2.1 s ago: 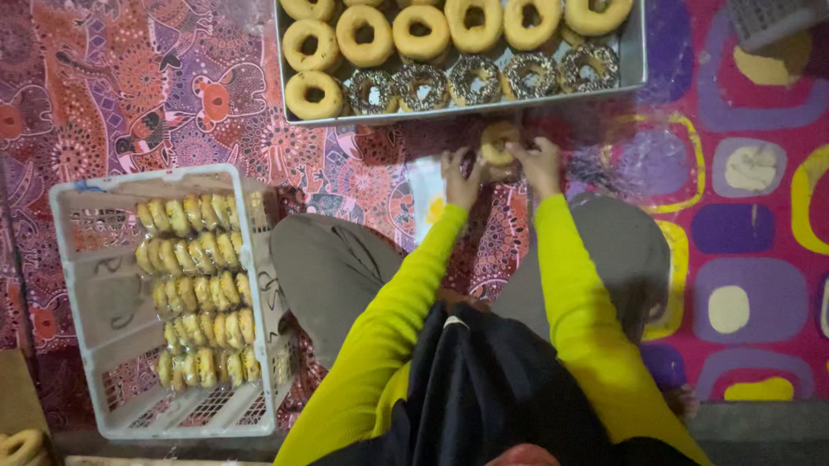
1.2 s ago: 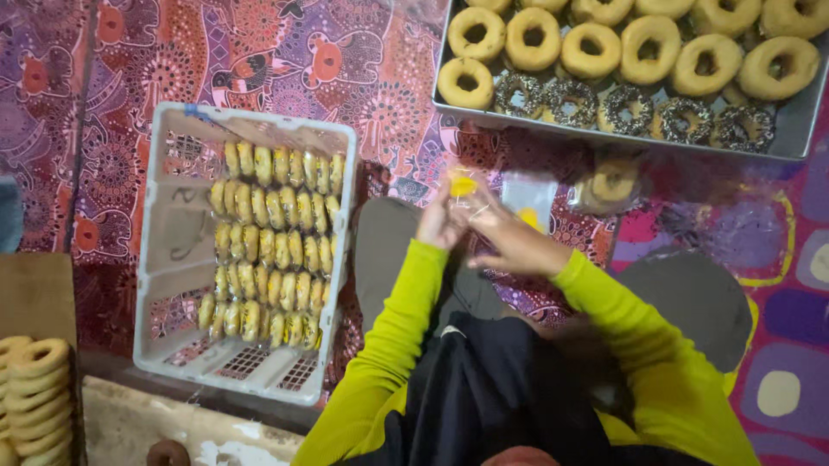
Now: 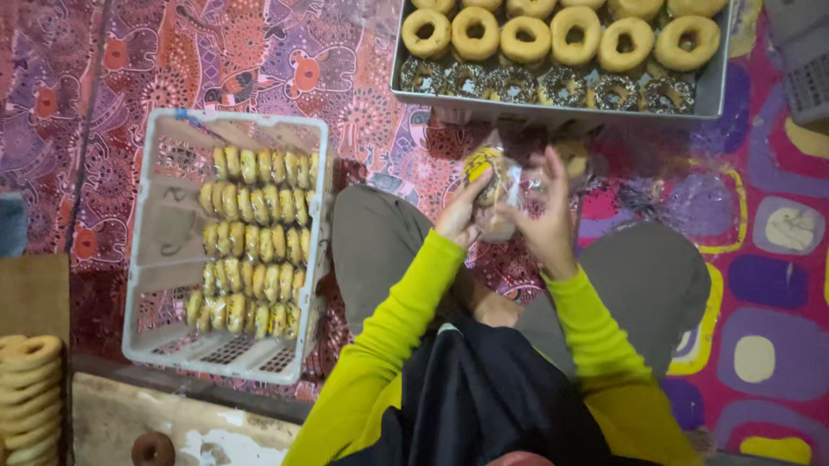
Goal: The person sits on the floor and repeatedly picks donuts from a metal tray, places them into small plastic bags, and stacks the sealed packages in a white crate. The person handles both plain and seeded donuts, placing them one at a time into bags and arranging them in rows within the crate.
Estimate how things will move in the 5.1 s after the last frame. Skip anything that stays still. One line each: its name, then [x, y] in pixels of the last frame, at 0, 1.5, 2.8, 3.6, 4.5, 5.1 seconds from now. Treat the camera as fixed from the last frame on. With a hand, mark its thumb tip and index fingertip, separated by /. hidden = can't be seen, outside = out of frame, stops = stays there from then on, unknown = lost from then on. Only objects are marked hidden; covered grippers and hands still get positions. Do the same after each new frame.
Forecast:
wrapped donut: [570, 160] [570, 160] [292, 193] hidden hidden hidden
pair of wrapped donuts: hidden hidden [545, 170] [562, 159] [261, 167] [265, 140]
sprinkled donut: [490, 184] [379, 222] [284, 184] [304, 138] stops
clear bag with yellow logo: [490, 181] [380, 224] [285, 184] [304, 138] stops
left hand: [492, 169]/[502, 164] [374, 253]/[370, 250] [288, 200]/[268, 191] [492, 153]/[471, 140] [257, 178]/[270, 171] [290, 149]/[254, 164]
right hand: [495, 201]/[548, 144] [416, 237]/[415, 232] [454, 279]/[434, 279] [579, 158]/[597, 155] [487, 207]/[468, 220] [629, 171]/[645, 156]

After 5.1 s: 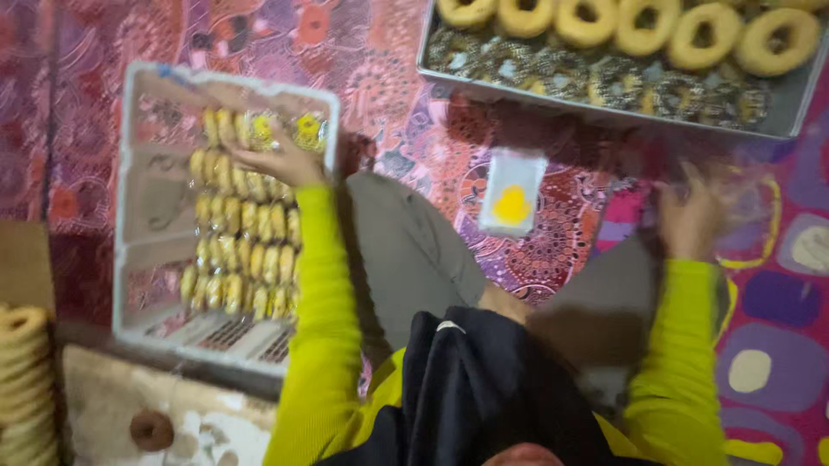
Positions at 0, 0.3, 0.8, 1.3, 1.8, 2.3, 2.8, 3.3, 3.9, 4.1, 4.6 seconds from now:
sprinkled donut: [466, 6] [466, 6] [466, 6] [469, 8] [498, 168] [536, 165] [533, 283] [489, 292] [417, 295] [370, 212] [577, 158]
clear bag with yellow logo: [513, 193] [513, 193] [517, 194] [403, 117] [485, 123] [535, 151] [532, 281] [488, 290] [417, 294] [370, 212] [577, 158]
left hand: [281, 128]/[239, 143] [508, 189]/[488, 144] [498, 200]/[488, 142] [378, 104]/[406, 97] [441, 120]/[477, 110] [530, 161]/[546, 156] [525, 259]/[538, 250] [480, 246]/[493, 240] [383, 265]/[384, 257] [364, 248]/[362, 246] [475, 184]/[460, 158]
right hand: [656, 187]/[675, 174] [553, 170]/[562, 159] [493, 192]/[500, 200] [477, 20]/[480, 15] [526, 180]/[501, 158] [568, 208]/[607, 178] [559, 249]/[565, 237] [492, 269]/[488, 255] [429, 253]/[416, 251] [412, 228]/[412, 219] [568, 157]/[589, 158]

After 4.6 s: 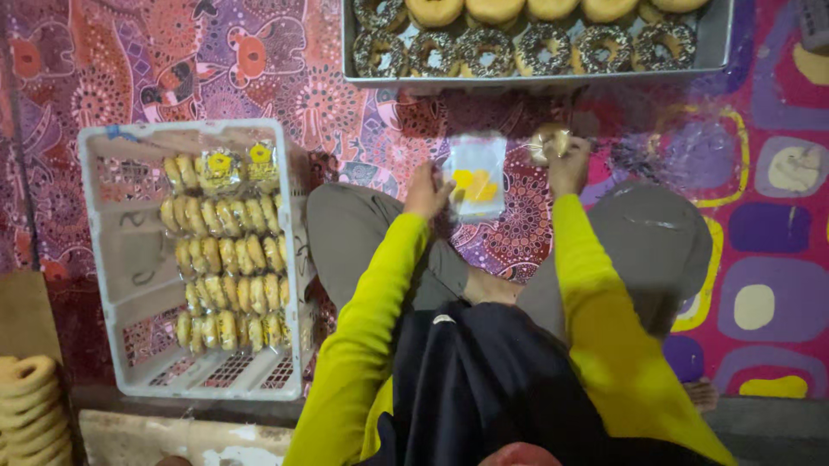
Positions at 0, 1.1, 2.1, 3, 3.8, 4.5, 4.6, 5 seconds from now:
sprinkled donut: [551, 144] hidden [577, 152] [577, 152] [577, 152] hidden hidden hidden
clear bag with yellow logo: [551, 144] hidden [577, 152] [577, 152] [577, 152] hidden hidden hidden
sprinkled donut: [434, 6] [434, 6] [486, 185] hidden [446, 227] [562, 142] stops
clear bag with yellow logo: [477, 177] [371, 147] [491, 193] hidden [446, 227] [562, 142] stops
clear bag with yellow logo: hidden [486, 181] [486, 181] [486, 181] [486, 181] [482, 188] [468, 173] [368, 154]
left hand: [452, 187]/[433, 163] [358, 139]/[377, 118] [491, 173]/[502, 165] [498, 318]/[519, 303] [418, 272]/[409, 245] [463, 189]/[457, 137] [465, 161]/[434, 120] [347, 147]/[368, 128]
right hand: [540, 144]/[562, 142] [441, 61]/[449, 60] [511, 212]/[537, 177] [490, 302]/[475, 284] [461, 229]/[455, 221] [462, 163]/[470, 166] [460, 158]/[460, 161] [499, 36]/outside

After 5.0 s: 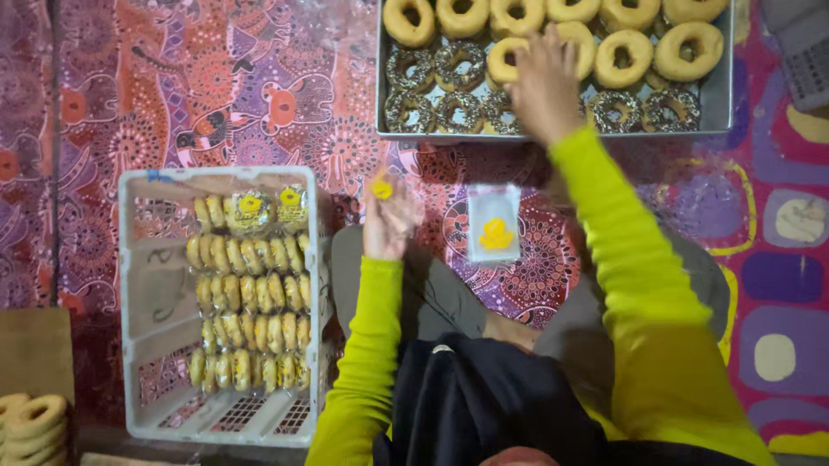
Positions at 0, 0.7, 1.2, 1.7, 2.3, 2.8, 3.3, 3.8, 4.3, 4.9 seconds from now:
sprinkled donut: [513, 61] [482, 249] [496, 302] [437, 302] [386, 302] [569, 186] [581, 181] stops
clear bag with yellow logo: [390, 197] [472, 225] [496, 302] [436, 302] [386, 303] [570, 186] [581, 181] stops
sprinkled donut: [574, 49] [574, 49] [574, 49] [574, 49] [574, 49] [574, 49] [574, 49] [557, 61] [494, 240] [497, 258]
clear bag with yellow logo: [494, 224] [494, 224] [494, 224] [494, 224] [494, 224] [494, 224] [496, 227] [430, 194] [478, 213] [497, 269]
left hand: [369, 191]/[388, 173] [469, 210]/[470, 191] [478, 250]/[487, 241] [511, 348]/[515, 337] [370, 318]/[368, 313] [485, 243]/[468, 207] [465, 232]/[453, 189] [406, 177]/[426, 165] [464, 193]/[479, 175] [494, 248]/[478, 213]
right hand: [508, 93]/[519, 58] [494, 243]/[503, 212] [512, 246]/[513, 238] [529, 276]/[532, 263] [412, 300]/[412, 295] [573, 177]/[587, 165] [474, 220]/[479, 219] [538, 69]/[558, 68] [516, 235]/[497, 219] [509, 239]/[500, 231]

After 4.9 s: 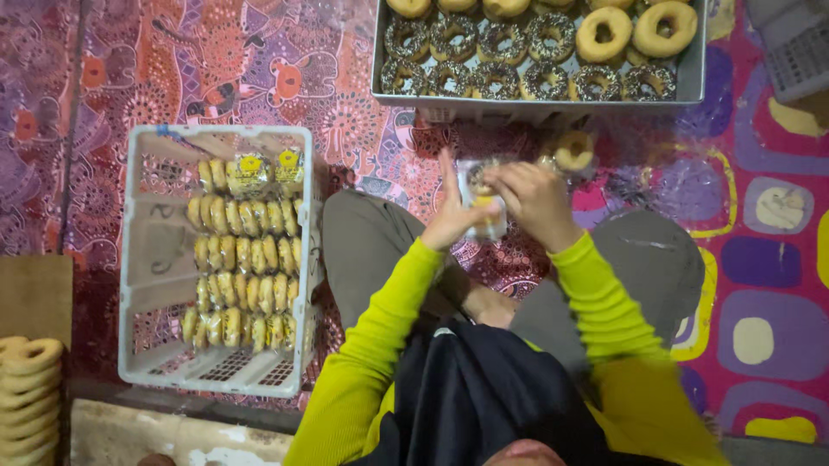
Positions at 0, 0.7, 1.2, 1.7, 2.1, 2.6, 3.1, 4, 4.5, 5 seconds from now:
sprinkled donut: [559, 159] [559, 159] [559, 159] [559, 159] [559, 159] [559, 159] [559, 159] [331, 206] [295, 194] [293, 202]
clear bag with yellow logo: [559, 159] [559, 159] [559, 159] [559, 159] [559, 159] [559, 159] [559, 159] [331, 206] [295, 194] [293, 202]
sprinkled donut: [574, 151] [574, 151] [574, 151] [517, 207] [466, 259] [222, 170] hidden hidden hidden hidden
clear bag with yellow logo: [574, 151] [574, 151] [574, 151] [517, 207] [466, 259] [222, 170] hidden hidden hidden hidden
sprinkled donut: [484, 194] [409, 213] [366, 224] [578, 146] [479, 247] [218, 165] [224, 161] stops
clear bag with yellow logo: [482, 197] [405, 213] [366, 222] [580, 143] [479, 244] [218, 165] [224, 161] stops
left hand: [484, 197]/[472, 165] [474, 268]/[492, 259] [365, 258]/[359, 254] [554, 154]/[553, 145] [466, 269]/[463, 203] [197, 159]/[197, 188] [439, 136]/[431, 133] [338, 230]/[308, 206] [297, 194]/[257, 216] [466, 184]/[457, 169]
right hand: [499, 186]/[490, 176] [496, 292]/[483, 250] [405, 239]/[403, 235] [578, 158]/[588, 152] [494, 242]/[471, 249] [443, 247]/[423, 252] [591, 171]/[591, 175] [515, 185]/[488, 188] [596, 177]/[589, 173] [510, 191]/[521, 182]

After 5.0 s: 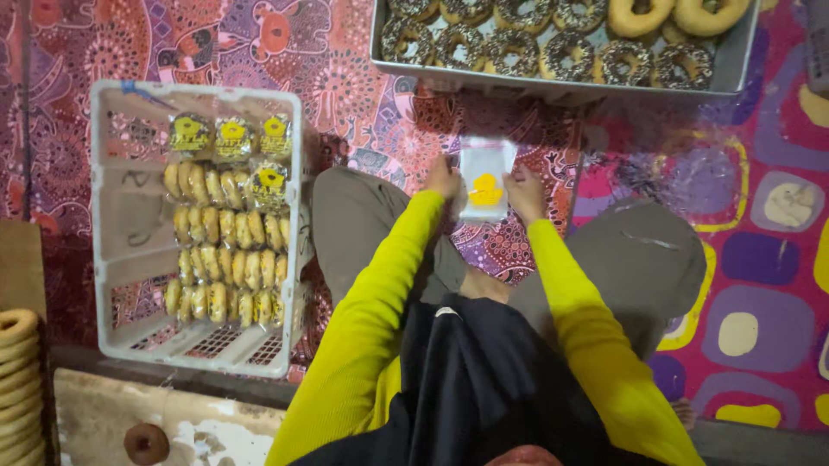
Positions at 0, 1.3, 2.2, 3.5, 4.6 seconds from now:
sprinkled donut: [710, 10] [696, 78] [494, 210] [381, 229] [563, 140]
clear bag with yellow logo: [484, 180] [480, 128] [489, 205] [381, 229] [563, 140]
clear bag with yellow logo: hidden [487, 187] [487, 187] [487, 187] [467, 171]
left hand: [458, 167]/[449, 149] [453, 94]/[474, 96] [497, 204]/[484, 161] [373, 255]/[372, 252] [432, 150]/[451, 143]
right hand: [503, 176]/[515, 165] [712, 95]/[709, 64] [517, 182]/[513, 175] [407, 239]/[409, 232] [481, 235]/[473, 186]

